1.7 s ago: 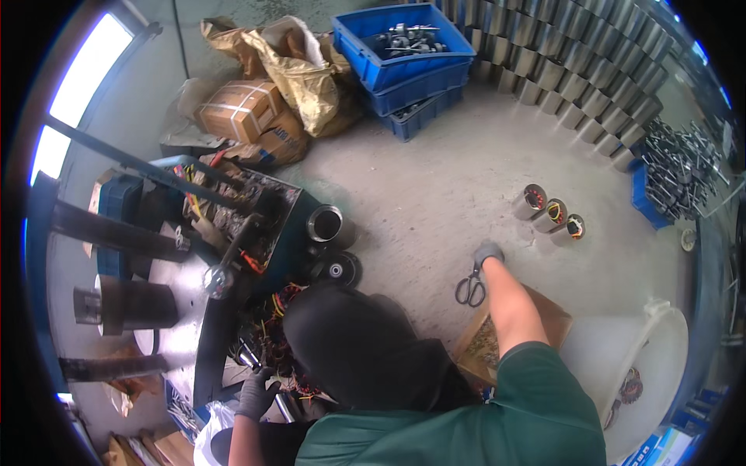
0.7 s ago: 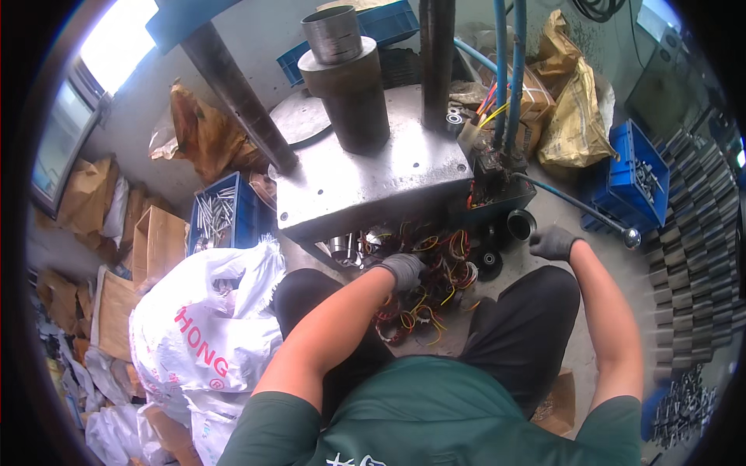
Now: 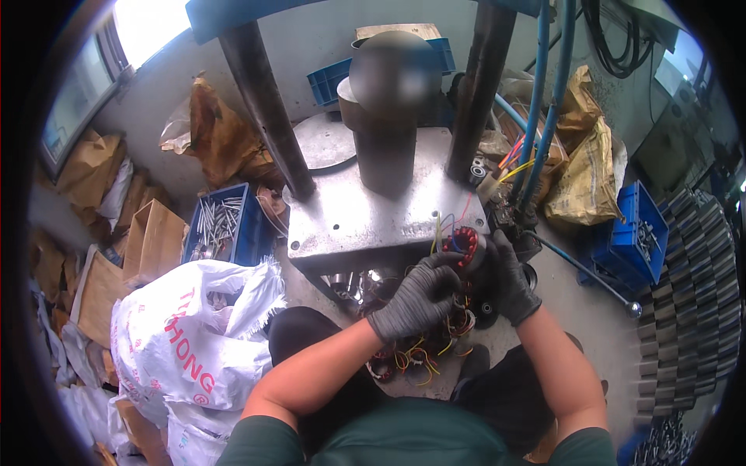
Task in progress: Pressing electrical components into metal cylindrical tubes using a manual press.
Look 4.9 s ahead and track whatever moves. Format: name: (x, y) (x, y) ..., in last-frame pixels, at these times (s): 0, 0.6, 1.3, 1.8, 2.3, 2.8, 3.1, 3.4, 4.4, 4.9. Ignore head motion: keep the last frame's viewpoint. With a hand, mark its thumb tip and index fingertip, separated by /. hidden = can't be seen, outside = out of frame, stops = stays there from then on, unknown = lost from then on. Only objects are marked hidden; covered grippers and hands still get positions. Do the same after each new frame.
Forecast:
red-wound motor stator with thin wires: (463, 248) (457, 249) (452, 266) (455, 261) (449, 266) (448, 268) (441, 274) (461, 249) (348, 17) (378, 36)
left hand: (448, 298)/(455, 288) (413, 244)/(410, 221) (430, 271)/(442, 262) (444, 276)/(444, 250) (441, 270)/(436, 248) (440, 276)/(434, 252) (437, 271)/(431, 250) (443, 265)/(426, 220) (372, 20)/(353, 12) (382, 42)/(369, 34)
right hand: (492, 233)/(467, 237) (482, 247)/(460, 231) (471, 257)/(447, 246) (446, 282)/(443, 249) (439, 292)/(447, 240) (439, 295)/(448, 240) (429, 305)/(441, 242) (470, 252)/(466, 222) (437, 244)/(430, 273) (406, 298)/(406, 289)

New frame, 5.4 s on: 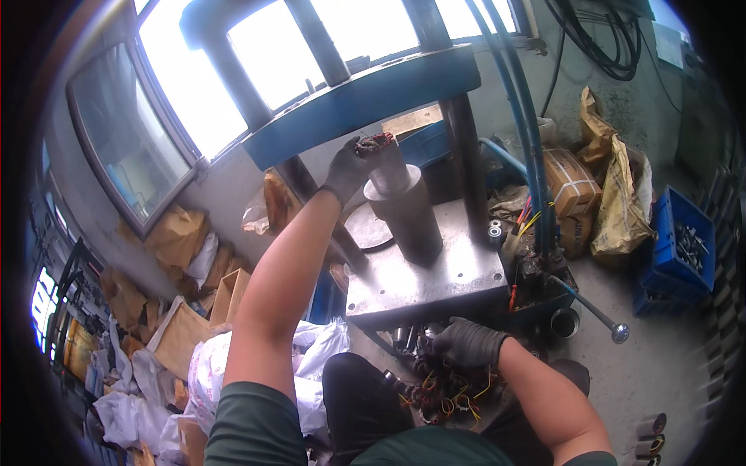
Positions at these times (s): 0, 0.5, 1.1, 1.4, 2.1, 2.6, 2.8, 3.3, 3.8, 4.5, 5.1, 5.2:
shiny steel tube: hidden hidden (378, 386) (369, 393) (374, 363) (306, 300) (312, 268) (321, 178) (336, 147) (350, 130) (364, 118) (365, 116)
press lever with ball knob: (589, 304) (589, 304) (589, 304) (589, 304) (589, 304) (602, 294) (596, 269) (569, 243) (569, 247) (570, 251) (576, 255) (577, 256)
left hand: (385, 154)/(369, 145) (337, 294)/(336, 281) (354, 385)/(353, 384) (365, 390)/(364, 390) (388, 369)/(373, 353) (329, 307)/(320, 286) (299, 274)/(328, 255) (319, 173)/(330, 171) (335, 136)/(341, 142) (351, 119)/(347, 120) (378, 114)/(356, 107) (380, 113)/(357, 106)
right hand: (447, 353)/(440, 354) (479, 348)/(474, 343) (495, 349)/(488, 341) (476, 351)/(470, 340) (512, 313)/(505, 306) (643, 302)/(646, 285) (637, 246)/(639, 227) (601, 174)/(601, 164) (596, 174)/(597, 167) (598, 178)/(597, 170) (595, 184)/(594, 181) (597, 192)/(595, 188)

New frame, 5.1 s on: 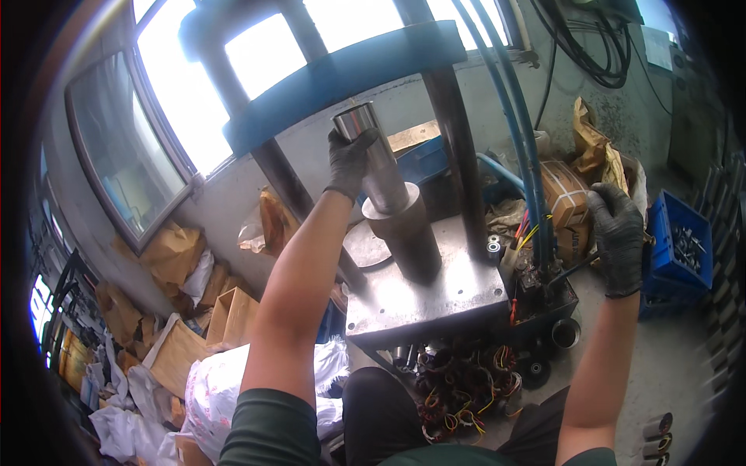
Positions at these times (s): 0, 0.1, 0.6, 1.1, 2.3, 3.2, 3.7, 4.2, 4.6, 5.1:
shiny steel tube: (360, 135) (361, 133) (369, 140) (379, 135) (376, 144) (375, 145) (380, 148) (383, 156) (386, 162) (387, 165)
press lever with ball knob: (577, 267) (573, 269) (540, 316) (546, 344) (517, 337) (529, 342) (532, 341) (529, 338) (529, 337) (510, 332)
left hand: (375, 131)/(352, 124) (377, 130)/(353, 123) (376, 161)/(376, 158) (402, 170)/(381, 160) (384, 164)/(374, 155) (393, 162)/(382, 153) (395, 171)/(376, 164) (398, 174)/(375, 159) (399, 172)/(377, 159) (399, 174)/(379, 170)
right hand: (595, 195)/(593, 192) (597, 203)/(594, 199) (595, 343)/(587, 334) (579, 396)/(591, 394) (594, 373)/(595, 368) (585, 390)/(591, 386) (587, 388)/(591, 383) (591, 388)/(593, 384) (590, 387)/(592, 380) (599, 367)/(592, 353)

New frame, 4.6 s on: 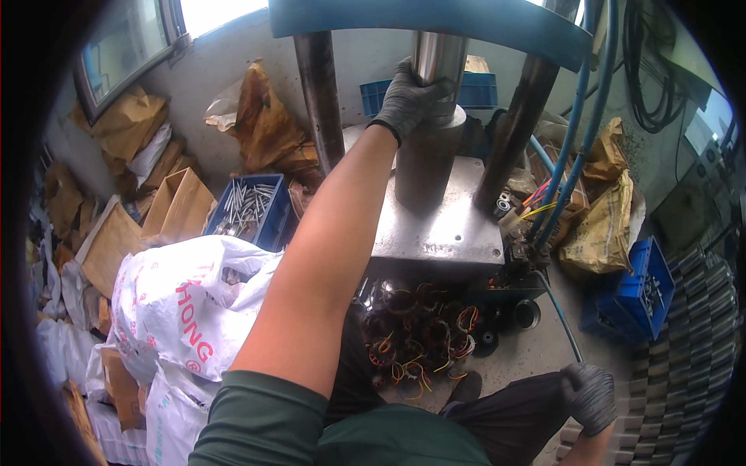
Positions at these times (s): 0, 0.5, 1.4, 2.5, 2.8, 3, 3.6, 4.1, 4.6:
shiny steel tube: (438, 70) (435, 73) (436, 79) (436, 81) (434, 81) (435, 84) (433, 97) (391, 206) (395, 205)
press lever with ball knob: (565, 322) (567, 312) (568, 319) (570, 318) (570, 308) (593, 286) (594, 252) (568, 295) (587, 310)
left hand: (457, 87)/(427, 63) (452, 88)/(423, 75) (451, 94)/(425, 82) (451, 97)/(425, 84) (448, 97)/(423, 84) (452, 95)/(430, 71) (453, 118)/(437, 86) (400, 213)/(399, 194) (403, 209)/(401, 195)
right hand: (565, 381)/(568, 375) (583, 366)/(579, 351) (577, 375)/(572, 365) (579, 372)/(577, 362) (594, 353)/(591, 339) (643, 269)/(641, 255) (625, 190)/(644, 165) (570, 347)/(575, 320) (406, 251)/(418, 206)

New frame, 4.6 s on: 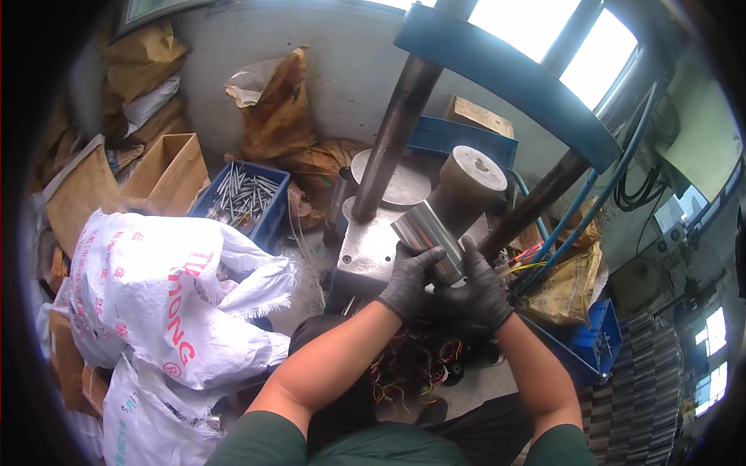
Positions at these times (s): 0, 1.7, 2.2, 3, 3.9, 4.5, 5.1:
red-wound motor stator with thin wires: hidden hidden (470, 438) (518, 446) hidden hidden hidden
shiny steel tube: (431, 242) (508, 386) (465, 440) (512, 446) hidden hidden hidden
left hand: (441, 248)/(431, 233) (452, 246)/(460, 216) (412, 139)/(427, 135) (398, 131)/(400, 125) (404, 354)/(406, 350) (424, 337)/(431, 328) (445, 352)/(448, 308)
right hand: (438, 285)/(451, 247) (507, 389)/(505, 381) (466, 439)/(460, 440) (514, 448)/(512, 447) (511, 384)/(508, 376) (446, 348)/(450, 346) (471, 329)/(463, 338)

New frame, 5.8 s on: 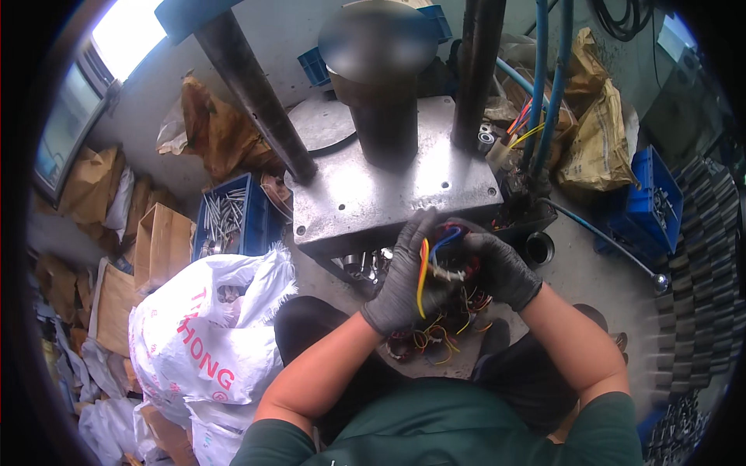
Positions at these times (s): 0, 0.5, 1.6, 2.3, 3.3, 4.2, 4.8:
red-wound motor stator with thick colored leads: (452, 249) (461, 244) (448, 247) (443, 248) (458, 210) (356, 5) (357, 14)
left hand: (452, 282)/(436, 217) (443, 265)/(450, 224) (440, 246)/(433, 222) (440, 249)/(434, 231) (463, 247)/(421, 176) (387, 5)/outside (369, 5)/(356, 5)
right hand: (469, 238)/(439, 229) (481, 219)/(458, 220) (451, 249)/(444, 231) (439, 268)/(450, 228) (480, 228)/(450, 184) (422, 245)/(409, 252) (441, 287)/(438, 274)

